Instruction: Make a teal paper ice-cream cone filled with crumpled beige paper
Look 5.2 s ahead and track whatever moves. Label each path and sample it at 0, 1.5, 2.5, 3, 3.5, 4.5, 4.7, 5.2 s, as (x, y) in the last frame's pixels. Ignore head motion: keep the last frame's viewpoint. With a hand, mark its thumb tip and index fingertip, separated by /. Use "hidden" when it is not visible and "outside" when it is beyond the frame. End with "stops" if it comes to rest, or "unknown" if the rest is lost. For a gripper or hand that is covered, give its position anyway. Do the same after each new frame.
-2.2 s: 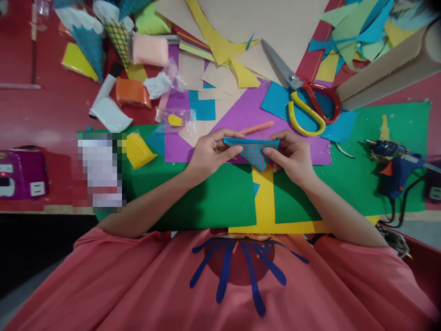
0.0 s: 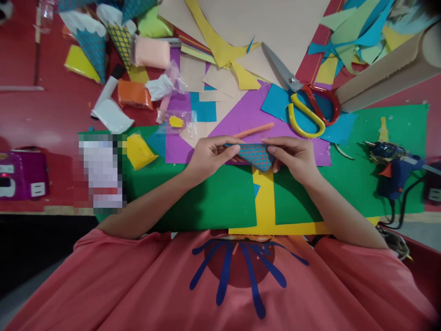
teal paper with orange crosshatch pattern: (256, 154) (256, 195) (255, 177) (245, 146) (242, 144) (239, 136) (235, 139) (235, 142)
left hand: (244, 146)/(244, 143) (248, 190)/(244, 189) (253, 166)/(242, 172) (242, 138)/(228, 146) (240, 131)/(222, 140) (246, 147)/(240, 149) (246, 144)/(243, 148) (246, 138)/(238, 153)
right hand: (266, 148)/(261, 142) (261, 179)/(261, 182) (252, 160)/(252, 163) (257, 161)/(256, 139) (258, 164)/(251, 156) (264, 152)/(256, 147) (260, 157)/(254, 152) (260, 164)/(252, 161)

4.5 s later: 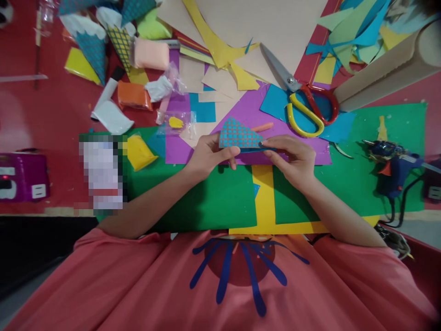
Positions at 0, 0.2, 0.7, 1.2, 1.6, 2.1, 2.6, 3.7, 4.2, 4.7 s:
teal paper with orange crosshatch pattern: (238, 136) (234, 139) (235, 142) (235, 139) (237, 137) (239, 142) (238, 149) (239, 147) (243, 137) (242, 137)
left hand: (245, 147)/(239, 149) (245, 144)/(243, 148) (245, 138)/(238, 153) (244, 140)/(239, 151) (239, 140)/(236, 152) (247, 144)/(239, 157) (255, 156)/(242, 165) (251, 154)/(239, 169) (243, 146)/(236, 158) (235, 149)/(231, 154)
right hand: (263, 152)/(256, 147) (259, 157)/(253, 151) (259, 164)/(252, 161) (266, 154)/(261, 152) (266, 154)/(261, 145) (260, 154)/(257, 144) (253, 163)/(245, 148) (264, 152)/(249, 147) (266, 147)/(256, 135) (262, 151)/(254, 139)

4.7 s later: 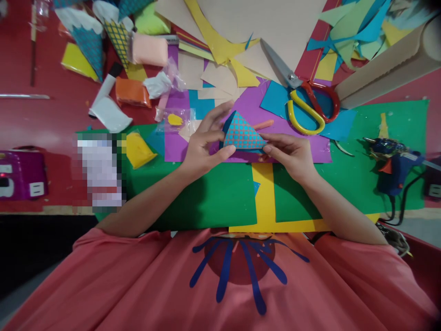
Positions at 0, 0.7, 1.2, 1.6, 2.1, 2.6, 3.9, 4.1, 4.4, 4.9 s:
teal paper with orange crosshatch pattern: (242, 134) (239, 146) (242, 149) (243, 149) (244, 147) (240, 142) (237, 136) stops
left hand: (236, 146)/(231, 151) (240, 143)/(241, 139) (246, 150)/(245, 147) (245, 151)/(247, 150) (248, 154)/(247, 151) (244, 147)/(243, 146) (232, 133)/(235, 135) (235, 138)/(239, 138) (232, 136)/(240, 139) (232, 133)/(239, 137)
right hand: (263, 149)/(255, 136) (255, 164)/(247, 155) (256, 161)/(254, 161) (255, 157)/(258, 160) (255, 155)/(259, 150) (260, 152)/(258, 148) (259, 158)/(262, 139) (260, 155)/(259, 147) (261, 154)/(258, 149) (264, 153)/(260, 149)

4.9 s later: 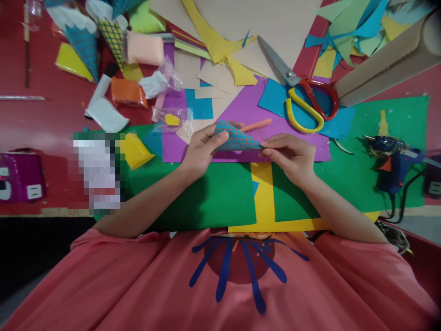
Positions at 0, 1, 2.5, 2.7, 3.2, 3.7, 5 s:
teal paper with orange crosshatch pattern: (236, 138) (237, 137) (239, 133) (239, 132) (241, 130) (240, 132) (241, 129)
left hand: (230, 132)/(237, 136) (229, 136)/(239, 131) (237, 142)/(229, 141) (238, 142)/(228, 141) (233, 136)/(224, 143) (227, 133)/(220, 141) (229, 131)/(227, 129)
right hand: (262, 152)/(258, 148) (262, 150)/(261, 145) (266, 142)/(268, 141) (265, 143)/(268, 142) (268, 141)/(269, 140) (265, 143)/(268, 142) (267, 139)/(270, 140)

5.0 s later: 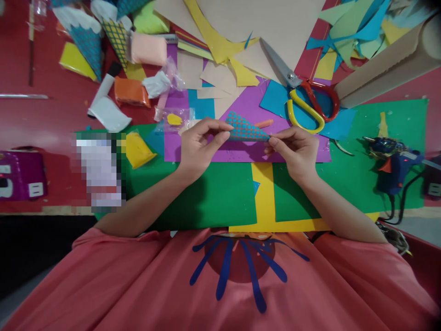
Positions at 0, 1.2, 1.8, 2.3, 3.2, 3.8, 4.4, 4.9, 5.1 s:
teal paper with orange crosshatch pattern: (243, 129) (247, 134) (244, 136) (243, 134) (242, 140) (241, 139) (242, 139) (240, 137) (245, 144)
left hand: (231, 131)/(229, 129) (240, 140)/(235, 137) (241, 144)/(236, 144) (239, 142)/(237, 142) (249, 157)/(244, 148) (239, 145)/(243, 148) (243, 149)/(238, 149) (239, 143)/(232, 139) (243, 150)/(239, 146)
right hand: (268, 139)/(272, 140) (262, 148)/(256, 146) (261, 151)/(262, 144) (263, 149)/(260, 146) (263, 146)/(264, 144) (262, 150)/(262, 149) (265, 146)/(266, 146) (263, 146)/(260, 137) (249, 156)/(252, 134)

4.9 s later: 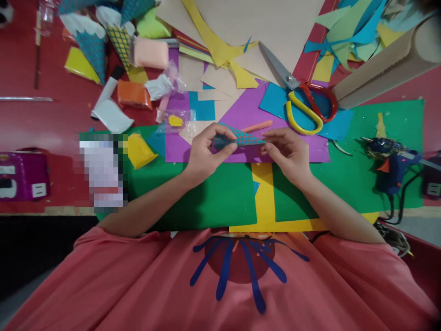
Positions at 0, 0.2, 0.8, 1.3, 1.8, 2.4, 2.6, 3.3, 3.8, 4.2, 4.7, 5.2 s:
teal paper with orange crosshatch pattern: (240, 138) (245, 144) (246, 140) (250, 136) (249, 136) (244, 138) (244, 137) (243, 137) (244, 135) (251, 165) (251, 149) (254, 138)
left hand: (238, 144)/(232, 139) (243, 151)/(239, 147) (240, 146)/(239, 140) (237, 140)/(235, 134) (236, 139)/(235, 132) (239, 145)/(241, 142) (240, 146)/(241, 144) (240, 145)/(241, 143) (236, 138)/(234, 135) (246, 164)/(249, 168) (245, 162)/(246, 127) (241, 143)/(241, 134)
right hand: (262, 146)/(259, 138) (249, 157)/(252, 135) (257, 148)/(256, 142) (261, 145)/(262, 137) (263, 144)/(261, 138) (263, 147)/(261, 146) (263, 147)/(260, 147) (264, 146)/(260, 144) (272, 142)/(263, 136) (252, 159)/(246, 137) (260, 153)/(265, 151) (256, 157)/(255, 152)

